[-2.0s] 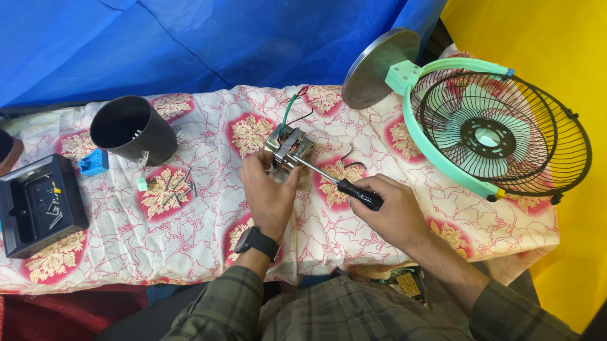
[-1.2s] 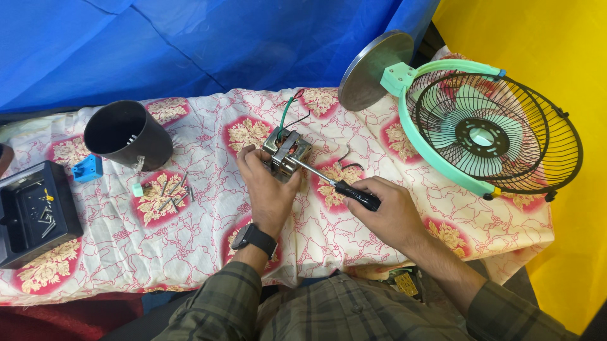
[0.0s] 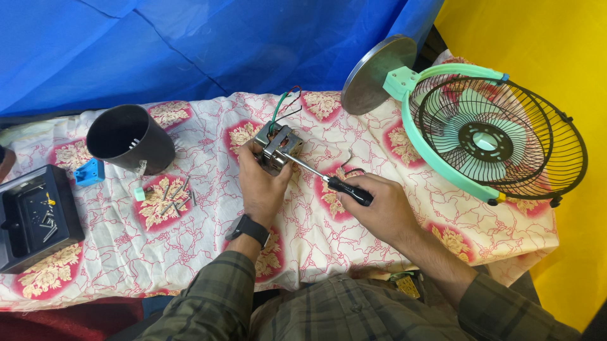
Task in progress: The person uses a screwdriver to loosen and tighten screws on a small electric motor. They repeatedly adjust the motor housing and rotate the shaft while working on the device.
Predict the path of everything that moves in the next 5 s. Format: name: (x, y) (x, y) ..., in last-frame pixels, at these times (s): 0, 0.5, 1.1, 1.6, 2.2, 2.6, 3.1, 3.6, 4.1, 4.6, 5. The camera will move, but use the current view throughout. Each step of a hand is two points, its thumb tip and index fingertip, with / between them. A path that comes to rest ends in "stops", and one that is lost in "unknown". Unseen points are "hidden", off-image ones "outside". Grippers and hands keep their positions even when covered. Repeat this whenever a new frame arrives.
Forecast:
black-handled screwdriver: (332, 183) (327, 186) (324, 189) stops
right hand: (342, 198)/(344, 184) (339, 201)/(341, 188) (335, 204)/(336, 191) (332, 205)/(332, 203) (333, 204)/(337, 205) (330, 209)/(338, 199) (327, 209)/(340, 194) (328, 204)/(337, 202) (328, 207)/(333, 199) stops

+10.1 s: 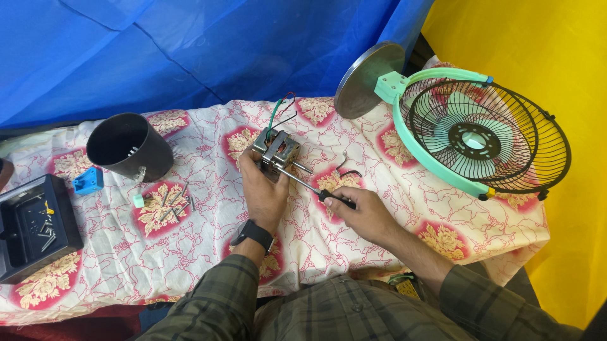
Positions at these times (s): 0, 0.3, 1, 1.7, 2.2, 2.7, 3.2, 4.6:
right hand: (328, 204)/(330, 206) (328, 205)/(328, 205) (330, 210)/(340, 199) (330, 195)/(334, 211) (324, 201)/(338, 202) (324, 204)/(338, 195) (324, 202)/(337, 191) (329, 190)/(337, 201)

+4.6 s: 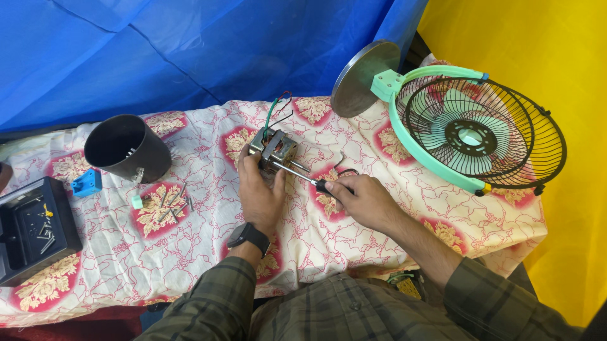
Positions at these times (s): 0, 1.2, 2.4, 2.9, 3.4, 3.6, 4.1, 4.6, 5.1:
small metal electric motor with wires: (272, 150) (272, 150) (272, 150) (272, 150) (274, 151) (274, 151) (268, 153) (268, 155) (265, 160)
left hand: (281, 171)/(258, 154) (280, 171)/(256, 151) (279, 172)/(257, 156) (279, 173)/(257, 158) (283, 173)/(260, 158) (282, 173)/(259, 158) (276, 176)/(251, 158) (275, 177)/(250, 158) (276, 181)/(251, 166)
right hand: (327, 189)/(336, 200) (321, 206)/(336, 195) (325, 203)/(334, 186) (330, 183)/(325, 196) (332, 194)/(337, 183) (331, 192)/(333, 186) (324, 194)/(332, 193) (325, 194)/(336, 189) (328, 197)/(336, 188)

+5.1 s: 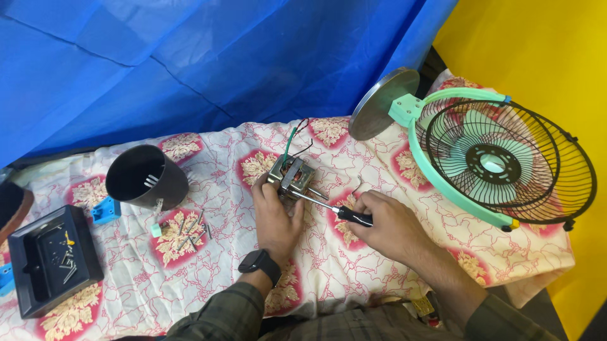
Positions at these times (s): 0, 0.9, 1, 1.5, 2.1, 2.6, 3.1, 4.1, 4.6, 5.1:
small metal electric motor with wires: (291, 177) (293, 173) (295, 173) (296, 164) (302, 168) stops
left hand: (300, 199)/(276, 181) (301, 200)/(278, 180) (302, 201)/(279, 179) (297, 188)/(277, 169) (305, 193)/(284, 171) (304, 193)/(283, 165) (305, 196)/(287, 171) (306, 192)/(283, 166) stops
right hand: (350, 227)/(362, 216) (336, 222)/(341, 239) (341, 218)/(338, 235) (334, 221)/(338, 224) (338, 228)/(349, 227) (339, 232)/(355, 228) (341, 237)/(356, 233) (335, 232)/(344, 245) (334, 236)/(355, 240) (338, 234)/(355, 232)

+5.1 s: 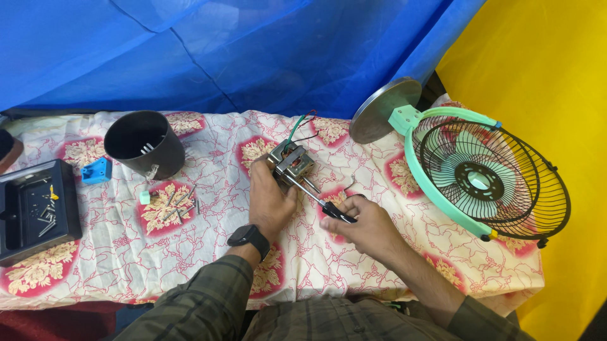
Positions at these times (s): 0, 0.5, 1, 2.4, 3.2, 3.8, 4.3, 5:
black-handled screwdriver: (328, 208) (329, 210) (330, 209) (332, 214) (383, 183) (382, 179) (375, 184) (375, 184)
left hand: (293, 187)/(271, 161) (294, 186)/(272, 165) (294, 185)/(271, 167) (297, 184)/(273, 164) (317, 157)/(290, 137) (251, 140)/(257, 144) (245, 138)/(248, 141) (206, 189)/(208, 187)
right hand: (328, 223)/(340, 221) (325, 227)/(343, 217) (326, 223)/(342, 218) (327, 205)/(323, 228) (378, 205)/(384, 189) (339, 184)/(350, 161) (292, 180)/(303, 139) (283, 172)/(289, 149)

